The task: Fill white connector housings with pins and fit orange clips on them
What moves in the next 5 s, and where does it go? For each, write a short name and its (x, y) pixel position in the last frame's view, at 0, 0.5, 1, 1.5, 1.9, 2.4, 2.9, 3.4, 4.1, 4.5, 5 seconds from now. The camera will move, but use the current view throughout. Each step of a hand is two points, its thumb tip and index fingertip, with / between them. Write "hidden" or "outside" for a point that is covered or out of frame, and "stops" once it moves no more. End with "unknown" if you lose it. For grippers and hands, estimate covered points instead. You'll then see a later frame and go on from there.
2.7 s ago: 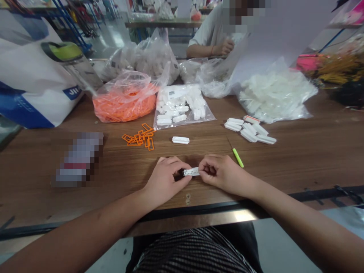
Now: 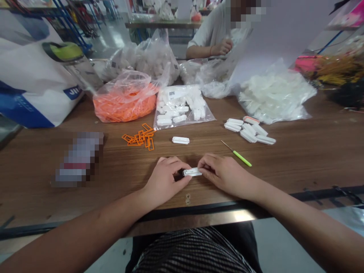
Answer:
right hand: (200, 168)/(200, 172) (204, 177)/(198, 172) (225, 161)/(227, 166) (225, 162)/(225, 168) (218, 164)/(219, 168) (205, 170)/(205, 175) (203, 177)/(203, 181) (207, 173)/(202, 172) (235, 162)/(231, 167) (230, 163)/(231, 169) (209, 172)/(208, 177)

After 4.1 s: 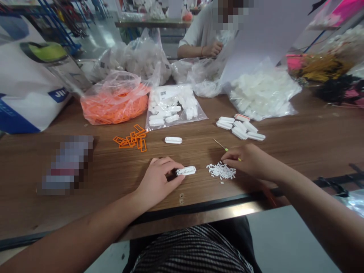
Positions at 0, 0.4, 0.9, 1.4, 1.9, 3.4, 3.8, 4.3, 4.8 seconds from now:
right hand: (227, 160)/(224, 165) (223, 161)/(223, 167) (202, 171)/(200, 176) (195, 171)/(198, 176) (194, 171)/(197, 173) (182, 147)/(177, 135) (196, 174)/(190, 178) (197, 173)/(193, 175) (196, 170)/(196, 175)

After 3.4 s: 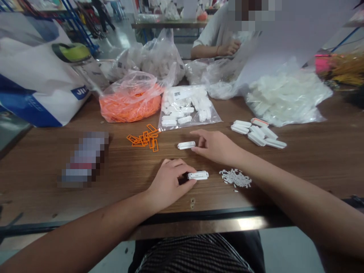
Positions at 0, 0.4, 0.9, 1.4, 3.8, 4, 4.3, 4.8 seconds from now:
right hand: (195, 148)/(190, 136) (209, 178)/(202, 181) (211, 178)/(205, 178) (209, 174)/(209, 179) (255, 172)/(250, 177) (254, 175)/(251, 180) (253, 176)/(254, 183) (207, 173)/(208, 179)

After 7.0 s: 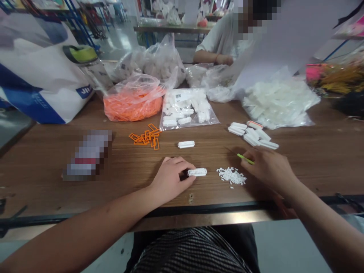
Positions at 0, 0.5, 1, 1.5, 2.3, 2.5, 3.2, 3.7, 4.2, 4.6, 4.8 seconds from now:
white connector housing: (197, 172) (197, 174) (196, 169) (194, 168) stops
green-handled awl: (242, 157) (236, 134) (222, 137) (224, 153) (216, 158) (215, 158) (215, 160) stops
left hand: (195, 176)/(196, 172) (195, 177)/(196, 171) (194, 173)/(198, 165) stops
right hand: (243, 158)/(246, 160) (229, 135)/(228, 134) (219, 132)/(216, 137) (214, 146)/(212, 157) (209, 150)/(207, 162) (209, 149)/(206, 162) (209, 153)/(205, 164) (209, 153)/(204, 164) (206, 158)/(202, 169) (210, 153)/(206, 164) (207, 155)/(204, 166)

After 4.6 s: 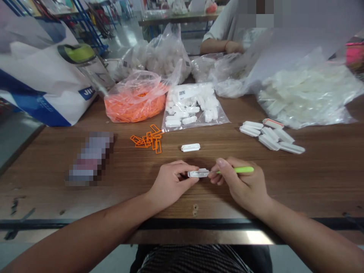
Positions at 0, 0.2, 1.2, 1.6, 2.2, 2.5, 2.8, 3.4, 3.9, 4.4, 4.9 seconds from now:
green-handled awl: (227, 171) (224, 171) (227, 170) (223, 176) (227, 174) (224, 175) (232, 171) (230, 174) (230, 174) (228, 180) (233, 184)
right hand: (218, 162)/(212, 174) (214, 164)/(210, 175) (218, 161)/(212, 175) (214, 169)/(210, 181) (216, 165)/(212, 179) (214, 168)/(210, 182) (222, 161)/(218, 177) (219, 166)/(213, 178) (222, 165)/(215, 178) (219, 175)/(212, 185) (223, 176)/(217, 187)

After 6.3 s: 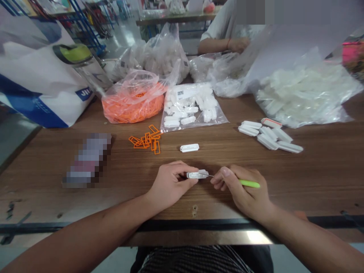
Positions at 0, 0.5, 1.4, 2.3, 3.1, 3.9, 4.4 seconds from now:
green-handled awl: (231, 180) (227, 182) (233, 179) (237, 180) (229, 178) (235, 176) (231, 172)
right hand: (222, 172)/(214, 184) (218, 174)/(212, 185) (224, 170)/(216, 183) (227, 169)/(219, 183) (218, 169)/(214, 183) (225, 164)/(218, 180) (223, 161)/(217, 177)

